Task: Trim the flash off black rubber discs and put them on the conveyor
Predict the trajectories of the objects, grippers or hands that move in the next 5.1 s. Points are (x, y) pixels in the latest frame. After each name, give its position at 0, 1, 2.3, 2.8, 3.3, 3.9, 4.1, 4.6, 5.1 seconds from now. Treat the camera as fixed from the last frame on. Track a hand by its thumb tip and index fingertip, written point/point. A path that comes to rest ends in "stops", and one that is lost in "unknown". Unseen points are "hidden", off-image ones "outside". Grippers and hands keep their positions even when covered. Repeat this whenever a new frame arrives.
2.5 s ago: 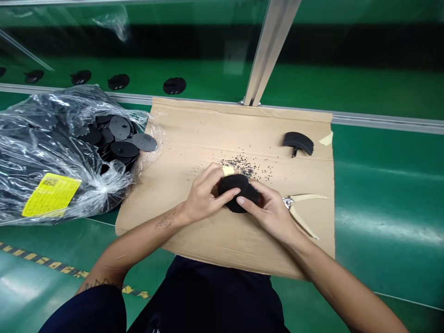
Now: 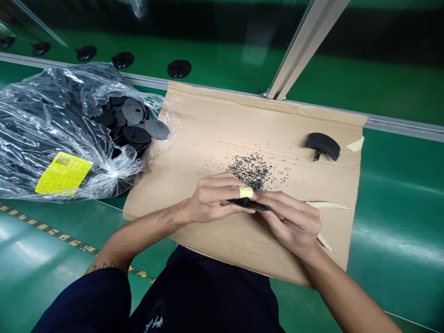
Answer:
black rubber disc: (243, 203) (243, 200) (242, 188) (239, 191) (241, 188) (241, 190) (242, 190) (242, 192) (249, 185)
cream-handled nippers: (316, 216) hidden (280, 201) (278, 203) (283, 198) (279, 201) (280, 201) (278, 198) (274, 209)
left hand: (255, 211)/(258, 198) (245, 201)/(260, 195) (257, 198)/(258, 186) (256, 200)/(257, 190) (257, 198)/(260, 185) (257, 200)/(259, 188) (257, 201)/(259, 188) (256, 202)/(262, 187) (254, 189)/(249, 176)
right hand: (259, 203)/(250, 195) (259, 197)/(258, 197) (272, 206)/(275, 181) (272, 208)/(270, 188) (275, 205)/(277, 183) (271, 207)/(272, 187) (274, 206)/(273, 187) (271, 199)/(275, 182) (270, 212)/(266, 194)

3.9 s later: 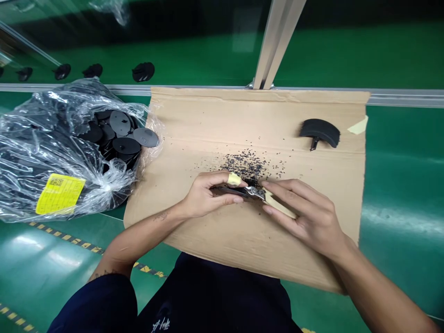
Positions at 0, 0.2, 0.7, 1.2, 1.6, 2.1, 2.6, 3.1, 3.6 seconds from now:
black rubber disc: (229, 191) (231, 191) (231, 192) (237, 185) (243, 191) (246, 198) (246, 197) (246, 197) (235, 179)
cream-handled nippers: (269, 199) (269, 198) (269, 195) (263, 208) (258, 225) (271, 198) (272, 197) (276, 195) (293, 179)
left hand: (246, 200)/(247, 186) (246, 201)/(247, 187) (246, 202)/(251, 185) (242, 188)/(237, 175) (238, 188)/(247, 181) (237, 190)/(255, 182) (239, 193)/(254, 185) (242, 197)/(254, 188) (227, 171)/(239, 172)
right hand: (264, 205)/(260, 184) (267, 204)/(261, 185) (264, 196)/(265, 179) (261, 210)/(255, 193) (258, 222)/(252, 206) (269, 200)/(267, 182) (272, 199)/(266, 182) (272, 200)/(266, 182) (283, 185)/(287, 162)

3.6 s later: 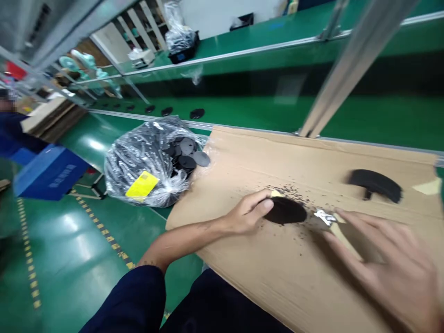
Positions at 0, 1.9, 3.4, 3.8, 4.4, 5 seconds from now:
black rubber disc: (284, 210) (255, 124) (239, 123) stops
cream-handled nippers: (337, 228) (370, 266) stops
black rubber disc: (201, 158) (201, 158) (201, 158) (201, 157) (220, 159) (280, 209)
curved black piece with stem: hidden outside hidden hidden hidden (308, 218)
left hand: (273, 202)/(280, 207) (258, 124)/(260, 115) (210, 246)/(211, 244) (197, 165)/(203, 159) (220, 155)/(222, 161) (284, 204)/(297, 187)

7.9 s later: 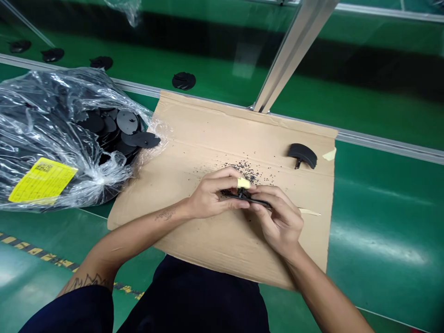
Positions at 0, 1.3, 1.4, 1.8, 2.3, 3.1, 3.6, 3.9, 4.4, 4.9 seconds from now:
cream-handled nippers: (307, 212) (307, 212) (307, 212) (307, 212) (307, 212) (285, 222) (279, 204) (274, 205) (273, 205) (276, 199)
black rubber disc: (236, 194) (240, 202) (242, 202) (239, 202) (238, 216) (236, 195) stops
curved black piece with stem: (258, 202) (255, 205) (255, 206) (253, 205) (251, 212) (253, 201) (249, 197) (250, 196) (249, 197) (247, 198)
left hand: (251, 204)/(255, 188) (251, 213)/(253, 196) (251, 213)/(253, 198) (239, 210)/(253, 201) (248, 213)/(249, 209) (250, 205)/(257, 191) (251, 203)/(254, 189) (251, 201)/(254, 190) stops
right hand: (251, 200)/(247, 197) (247, 202)/(244, 202) (246, 202)/(245, 203) (244, 205)/(243, 204) (249, 208)/(248, 202) (282, 231)/(285, 204) (271, 211)/(270, 190) (266, 212)/(269, 190) (265, 209)/(269, 192) (268, 203)/(272, 186)

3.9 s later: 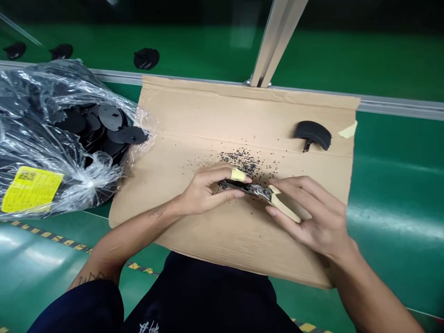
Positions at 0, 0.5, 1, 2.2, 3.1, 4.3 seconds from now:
cream-handled nippers: (275, 199) (274, 198) (279, 191) (278, 220) (278, 199) (279, 197)
black rubber disc: (236, 186) (238, 188) (235, 188) (237, 186) (247, 198) (248, 198)
curved black piece with stem: (247, 189) (245, 191) (244, 191) (251, 190) (258, 203) (262, 201)
left hand: (247, 195)/(251, 182) (247, 197)/(254, 184) (250, 197)/(253, 185) (240, 185)/(251, 178) (239, 189)/(260, 185) (241, 193)/(265, 187)
right hand: (267, 206)/(268, 181) (267, 202)/(269, 183) (271, 194)/(273, 176) (265, 214)/(270, 196) (273, 196)/(273, 183) (275, 192)/(272, 178)

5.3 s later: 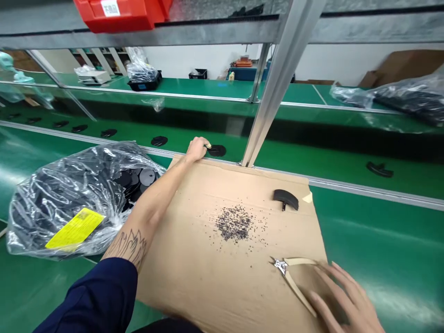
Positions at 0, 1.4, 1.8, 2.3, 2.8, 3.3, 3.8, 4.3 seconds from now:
black rubber disc: (216, 150) (209, 160) stops
curved black piece with stem: (220, 151) (211, 162) stops
black rubber disc: hidden (150, 190) (164, 201) (236, 240) (235, 244) (234, 245) (234, 245) (228, 239)
curved black piece with stem: (286, 198) (292, 201) (254, 225) (251, 245) (245, 239) (245, 241) (245, 242) (242, 243)
left hand: (205, 148)/(212, 148) (157, 182)/(161, 180) (163, 197)/(162, 193) (235, 235)/(239, 220) (232, 236)/(245, 222) (231, 237)/(245, 224) (231, 239)/(246, 226) (237, 248)/(239, 233)
right hand: (309, 288)/(307, 260) (281, 202)/(287, 204) (250, 218)/(254, 220) (240, 244)/(245, 242) (235, 240)/(242, 244) (236, 241)/(243, 245) (235, 241)/(241, 247) (240, 246)/(236, 243)

